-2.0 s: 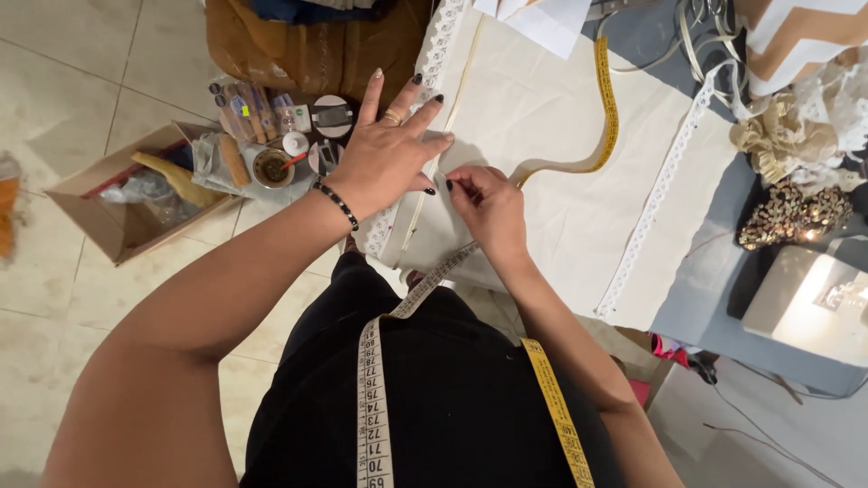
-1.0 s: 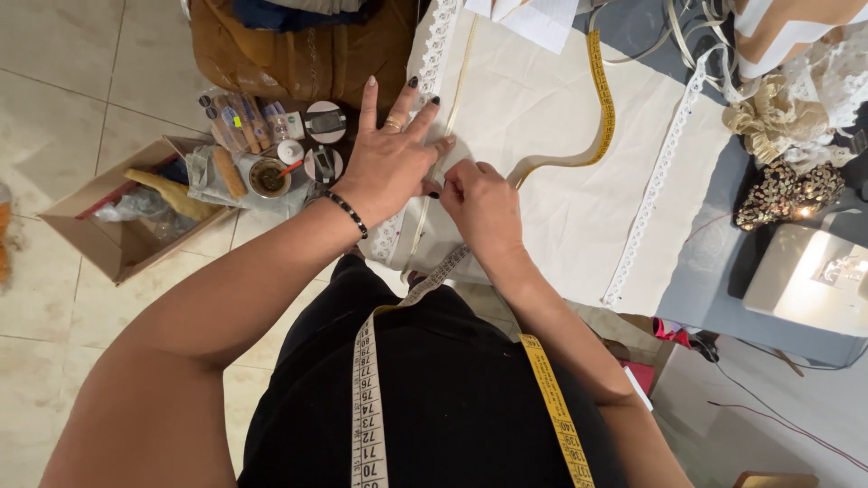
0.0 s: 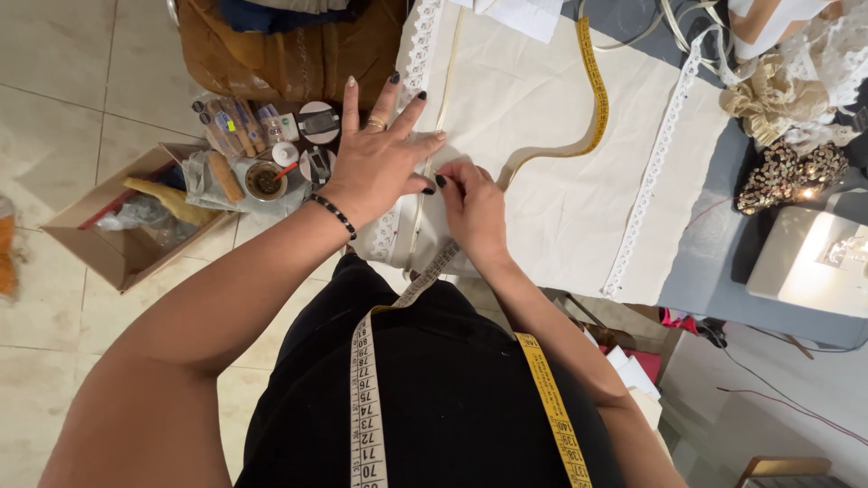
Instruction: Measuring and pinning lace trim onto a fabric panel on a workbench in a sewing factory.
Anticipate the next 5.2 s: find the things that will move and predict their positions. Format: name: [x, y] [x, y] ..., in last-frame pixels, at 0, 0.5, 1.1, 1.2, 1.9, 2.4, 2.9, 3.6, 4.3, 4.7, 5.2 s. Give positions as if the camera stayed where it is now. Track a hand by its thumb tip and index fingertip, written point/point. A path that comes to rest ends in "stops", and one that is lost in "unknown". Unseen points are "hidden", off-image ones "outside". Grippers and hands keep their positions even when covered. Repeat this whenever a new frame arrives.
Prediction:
cream fabric panel with lace trim: [540, 163] [540, 163] [540, 163] [540, 163] [540, 163] [564, 190] [574, 198] [534, 171] [561, 151] stops
thin cream ribbon: [442, 106] [443, 103] [445, 102] [445, 103] [456, 122] stops
left hand: [426, 191]/[444, 140] [430, 189]/[442, 141] [429, 191]/[443, 139] [425, 191]/[444, 138] [429, 196]/[454, 142] [442, 229]/[457, 158] [454, 224]/[455, 168] [440, 72]/[458, 37] [471, 39]/[450, 17] [473, 28]/[448, 22] [474, 35]/[445, 21]
right hand: [450, 182]/[442, 180] [451, 179]/[444, 177] [446, 182]/[446, 172] [444, 181]/[443, 171] [668, 241]/[687, 223] [637, 288]/[679, 257] [648, 276]/[674, 247] [498, 52]/[491, 28] [494, 36]/[497, 34] [487, 34]/[491, 33] [484, 27]/[489, 30]

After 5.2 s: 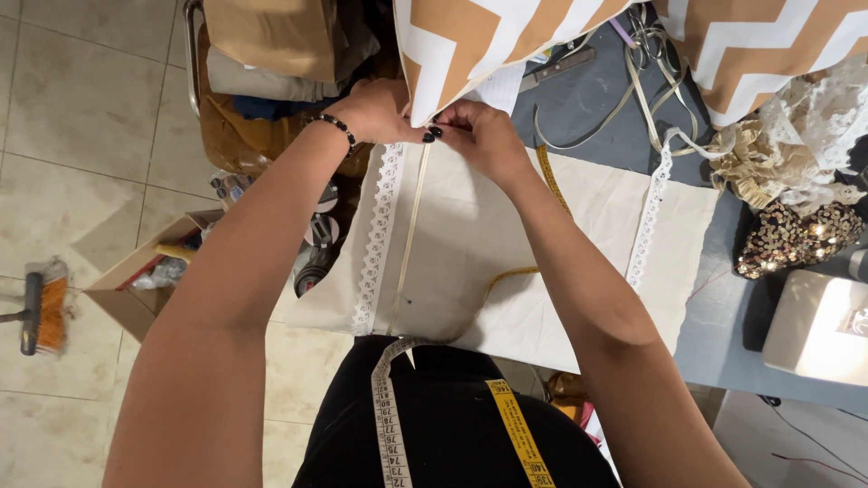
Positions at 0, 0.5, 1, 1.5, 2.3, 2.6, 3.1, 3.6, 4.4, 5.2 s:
yellow and white measuring tape: [418, 342] [418, 342] [484, 281] [425, 184] [423, 183] [421, 183] [426, 178] [426, 193] [424, 192] [426, 205]
thin cream ribbon: [414, 217] [411, 218] [421, 158] stops
left hand: [430, 135]/[401, 126] [419, 128]/[419, 134] [371, 202]/[379, 174] [402, 188]/[400, 180] [419, 228]/[414, 193] [423, 230]/[413, 191] [431, 235]/[425, 196] [429, 244]/[416, 199] [423, 237]/[411, 197] [380, 310]/[378, 302]
right hand: [437, 129]/[442, 131] [500, 155]/[499, 143] [555, 189]/[562, 183] [450, 186]/[445, 179] [442, 183]/[441, 177] [440, 182]/[439, 177] [445, 178]/[442, 174] [442, 191]/[441, 189] [443, 191]/[443, 187] [448, 205]/[447, 204]

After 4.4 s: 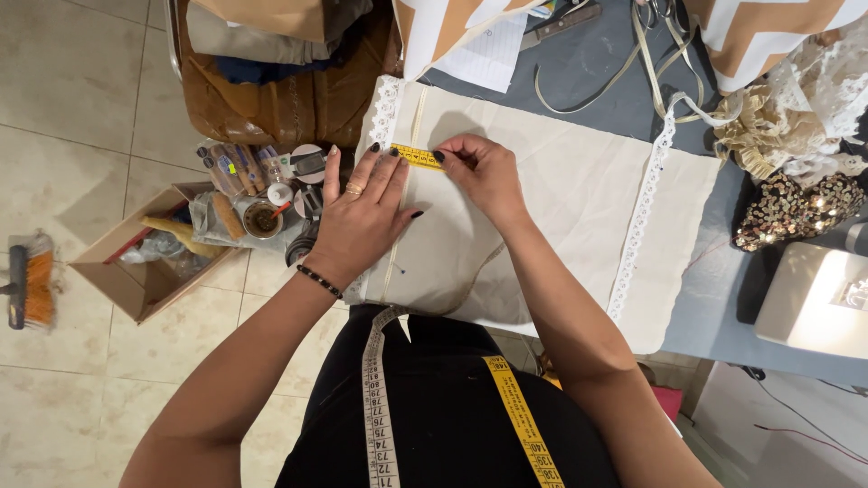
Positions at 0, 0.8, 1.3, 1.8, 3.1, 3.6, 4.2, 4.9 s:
yellow and white measuring tape: [419, 157] [420, 171] [398, 254] [397, 254] [395, 254] [564, 237] [576, 220] [576, 220]
thin cream ribbon: [416, 122] [416, 122] [416, 122] [416, 122] [416, 122] [416, 122] [408, 190] [414, 182]
left hand: [418, 203]/[405, 160] [373, 278]/[371, 269] [386, 298]/[381, 271] [389, 295]/[377, 265] [388, 298]/[377, 267] [407, 256]/[402, 221] [401, 105]/[401, 80] [423, 86]/[394, 83]
right hand: [439, 155]/[439, 151] [444, 170]/[443, 169] [413, 252]/[412, 248] [410, 253]/[408, 250] [411, 256]/[409, 253] [585, 173]/[585, 165] [427, 117]/[430, 115] [430, 112]/[429, 113]

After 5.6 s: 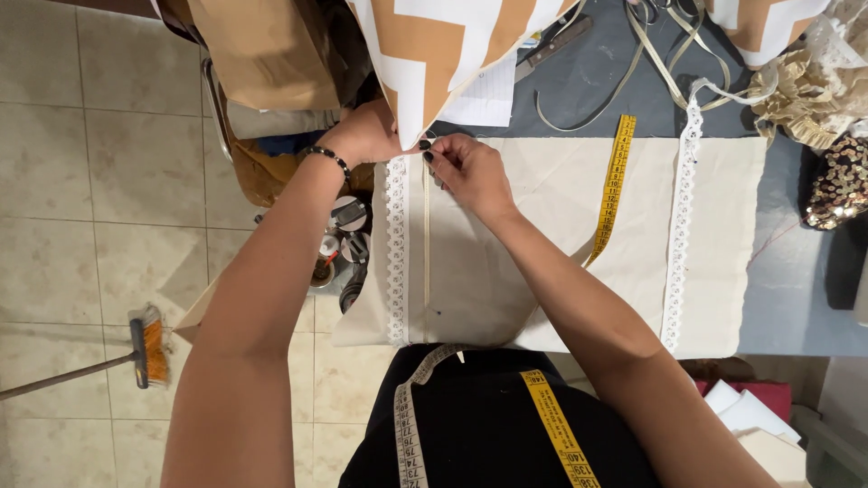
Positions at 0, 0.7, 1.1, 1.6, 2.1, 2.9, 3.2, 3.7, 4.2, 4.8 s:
left hand: [440, 145]/[412, 130] [430, 138]/[402, 140] [440, 132]/[402, 129] [428, 141]/[408, 124] [410, 144]/[408, 140] [423, 135]/[406, 82] [418, 136]/[415, 130] [422, 136]/[393, 144] [420, 132]/[419, 138] [424, 129]/[426, 131]
right hand: [435, 159]/[434, 160] [430, 205]/[425, 193] [432, 221]/[426, 205] [565, 126]/[558, 115] [719, 160]/[719, 146] outside outside outside [442, 150]/[437, 148] [454, 143]/[447, 142]

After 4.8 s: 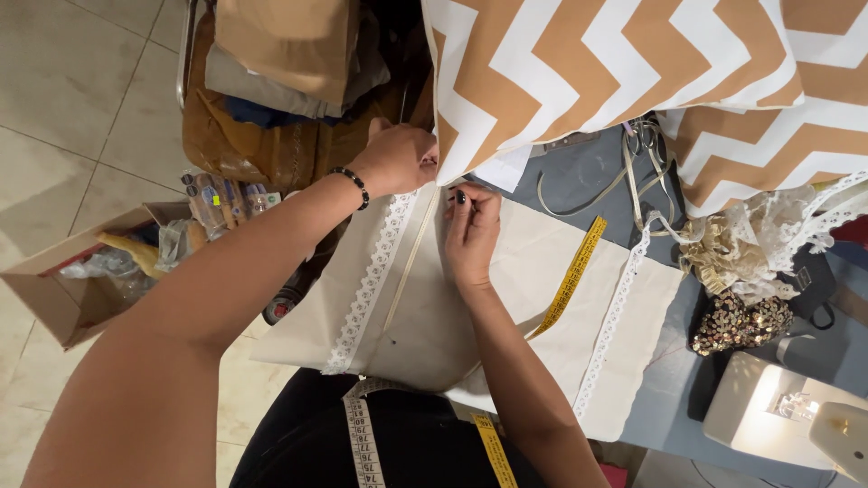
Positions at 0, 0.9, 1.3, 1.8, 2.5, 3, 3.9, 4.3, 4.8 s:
yellow and white measuring tape: [556, 306] [556, 306] [556, 306] [556, 306] [556, 306] [556, 306] [556, 306] [463, 403] outside
cream fabric panel with lace trim: [464, 305] [464, 305] [465, 306] [463, 305] [463, 304] [494, 314] stops
left hand: [432, 167]/[431, 170] [433, 167]/[425, 170] [433, 166]/[428, 168] [430, 167]/[433, 164] [431, 163]/[430, 160] [434, 159]/[427, 142] [410, 413]/[429, 365] [425, 468]/[452, 452] outside
right hand: [468, 196]/[462, 192] [461, 190]/[456, 186] [452, 190]/[457, 183] [430, 205]/[454, 175] [432, 205]/[472, 169] [450, 234]/[458, 198] [500, 284]/[542, 243] [524, 345]/[529, 301] outside

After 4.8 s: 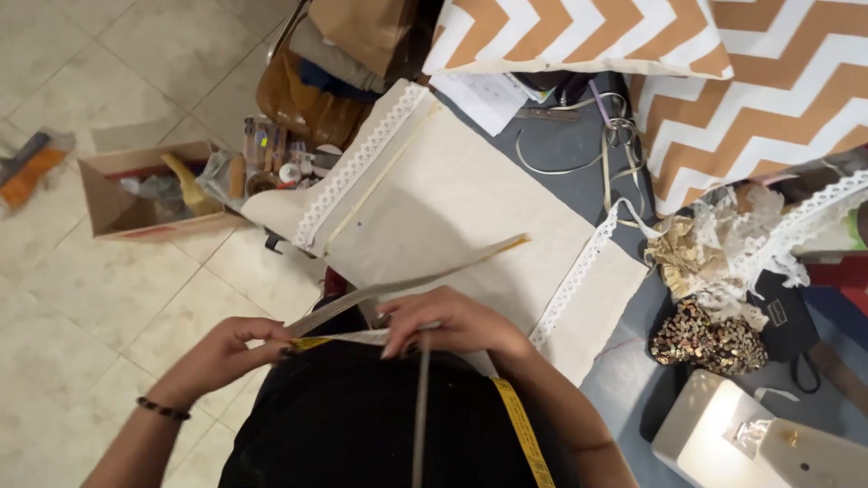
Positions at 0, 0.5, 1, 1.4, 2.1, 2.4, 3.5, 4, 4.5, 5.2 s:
yellow and white measuring tape: [353, 336] [398, 276] [412, 207] [372, 206] [399, 179] [393, 170] stops
left hand: [291, 351]/[301, 347] [219, 281]/[217, 295] [362, 226]/[363, 222] [337, 198]/[343, 188] [346, 161]/[359, 146] [347, 197]/[365, 169] [360, 197]/[368, 167] stops
right hand: [406, 347]/[383, 353] [598, 261]/[590, 241] [370, 232]/[356, 166] [401, 216]/[400, 217] [402, 169]/[399, 176] [399, 166]/[401, 172] stops

